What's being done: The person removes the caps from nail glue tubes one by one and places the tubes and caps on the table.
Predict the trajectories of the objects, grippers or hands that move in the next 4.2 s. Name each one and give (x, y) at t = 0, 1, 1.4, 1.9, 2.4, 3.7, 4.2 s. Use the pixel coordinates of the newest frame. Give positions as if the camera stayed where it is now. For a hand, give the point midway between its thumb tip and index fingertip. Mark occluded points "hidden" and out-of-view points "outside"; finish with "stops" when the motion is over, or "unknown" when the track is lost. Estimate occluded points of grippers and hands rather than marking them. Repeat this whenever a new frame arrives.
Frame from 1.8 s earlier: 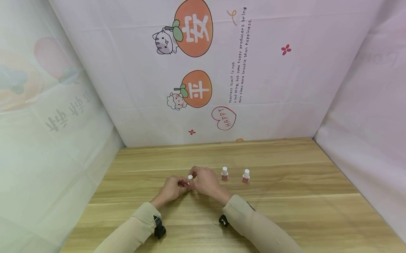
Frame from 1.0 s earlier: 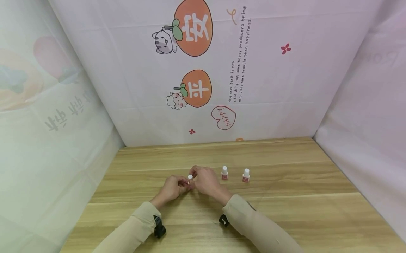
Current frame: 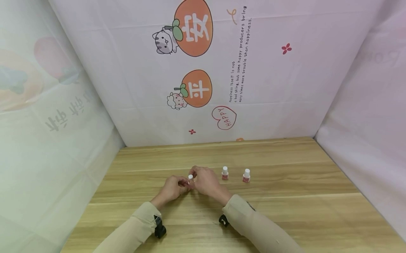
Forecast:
small nail glue bottle with pink label: (190, 184) (190, 184) (190, 184) (190, 184) (188, 184) (173, 179) (170, 179)
left hand: (193, 186) (193, 187) (194, 187) (194, 187) (192, 187) (176, 182) (173, 181)

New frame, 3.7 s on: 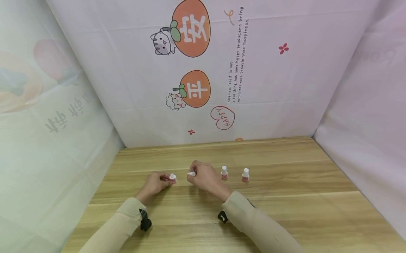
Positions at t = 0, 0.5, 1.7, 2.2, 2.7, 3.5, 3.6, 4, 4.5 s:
small white bottle cap: (192, 174) (188, 176) (179, 177) (177, 177) stops
left hand: (175, 182) (172, 181) (167, 188) (167, 188) (167, 189) (170, 190) (171, 190) (174, 191) (179, 192)
right hand: (193, 175) (190, 176) (182, 178) (182, 178) (181, 179) (186, 181) (187, 181) (189, 185) (192, 189)

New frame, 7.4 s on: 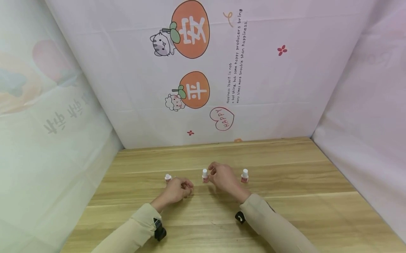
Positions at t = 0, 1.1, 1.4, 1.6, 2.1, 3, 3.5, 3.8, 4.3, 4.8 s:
small nail glue bottle with pink label: (205, 179) (204, 178) (203, 180) (202, 181) (199, 184) (196, 185) stops
small white bottle cap: (205, 171) (204, 172) (203, 174) (202, 174) (198, 177) stops
right hand: (212, 174) (207, 174) (206, 176) (204, 177) (202, 180) stops

